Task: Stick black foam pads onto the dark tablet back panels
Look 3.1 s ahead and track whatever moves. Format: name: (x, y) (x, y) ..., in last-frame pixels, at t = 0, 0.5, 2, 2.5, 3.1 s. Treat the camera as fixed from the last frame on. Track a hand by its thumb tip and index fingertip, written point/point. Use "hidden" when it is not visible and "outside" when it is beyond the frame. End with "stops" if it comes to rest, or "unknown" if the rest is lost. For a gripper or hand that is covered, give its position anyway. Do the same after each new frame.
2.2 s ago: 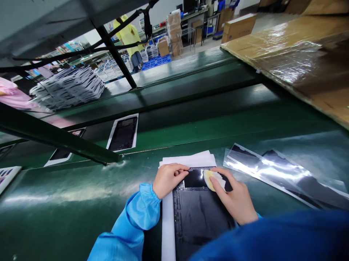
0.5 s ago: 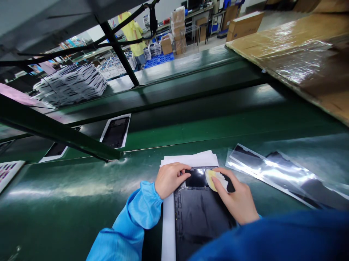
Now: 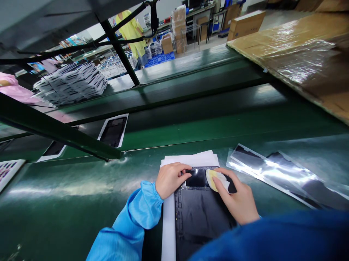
yellow and white wiping pad: (217, 181) (216, 180) (219, 179) (235, 179) (226, 193)
dark tablet back panel on white sheet: (203, 214) (204, 215) (204, 216) (202, 208) (207, 202)
black foam pad: (198, 178) (198, 178) (199, 176) (202, 176) (204, 172)
left hand: (188, 173)/(191, 170) (189, 174)/(190, 163) (192, 200)/(194, 184) (198, 164)/(196, 165) (205, 159)/(207, 161)
right hand: (216, 179)/(215, 173) (214, 179)/(214, 173) (219, 177)/(216, 171) (240, 171)/(231, 168) (229, 185)/(220, 181)

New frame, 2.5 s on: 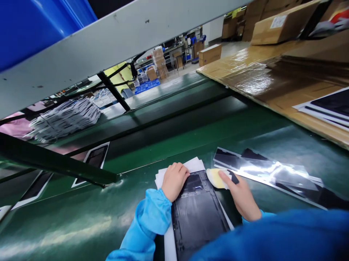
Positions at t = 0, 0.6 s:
yellow and white wiping pad: (218, 178) (212, 193)
dark tablet back panel on white sheet: (197, 214) (196, 204)
left hand: (187, 172)/(187, 174) (189, 165)/(192, 167)
right hand: (219, 171)/(215, 170) (211, 184)/(206, 183)

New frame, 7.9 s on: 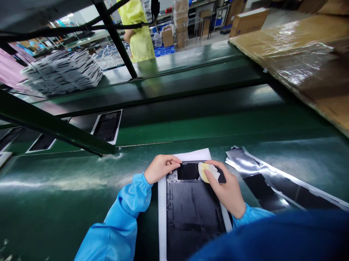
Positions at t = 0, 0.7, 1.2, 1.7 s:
left hand: (178, 165)/(181, 164) (179, 168)/(181, 164) (178, 168)/(177, 162) (176, 183)/(182, 179)

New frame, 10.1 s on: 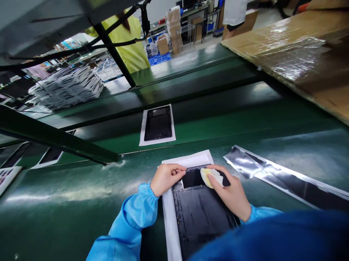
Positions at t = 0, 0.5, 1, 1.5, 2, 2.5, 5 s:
dark tablet back panel on white sheet: (202, 212) (201, 208) (201, 208) (197, 209) (196, 210) (199, 218) (193, 215)
left hand: (183, 172)/(186, 171) (184, 172)/(186, 172) (183, 173)/(186, 171) (184, 176)/(187, 171) (184, 176)/(185, 166) (183, 193)/(186, 183) (192, 163)/(191, 163)

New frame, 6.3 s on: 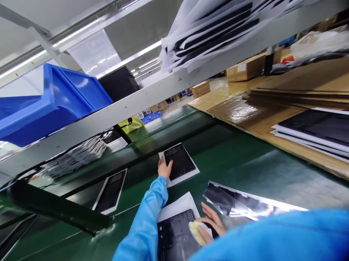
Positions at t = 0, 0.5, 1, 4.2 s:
yellow and white wiping pad: (201, 232) (196, 242) (239, 245) hidden
dark tablet back panel on white sheet: (179, 162) (173, 167) stops
dark tablet back panel on white sheet: (177, 238) (182, 250) outside outside
left hand: (172, 160)/(169, 157) (183, 213)/(184, 210) (210, 215)/(212, 197) (180, 235)/(183, 234)
right hand: (198, 227)/(194, 223) (194, 238)/(189, 235) (233, 238)/(229, 236) unknown

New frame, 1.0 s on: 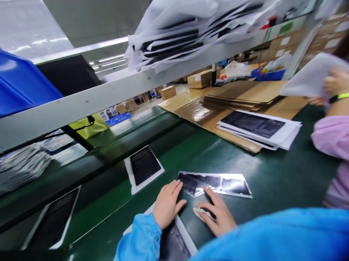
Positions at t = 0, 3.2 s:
left hand: (182, 199)/(183, 183) (158, 226)/(160, 224)

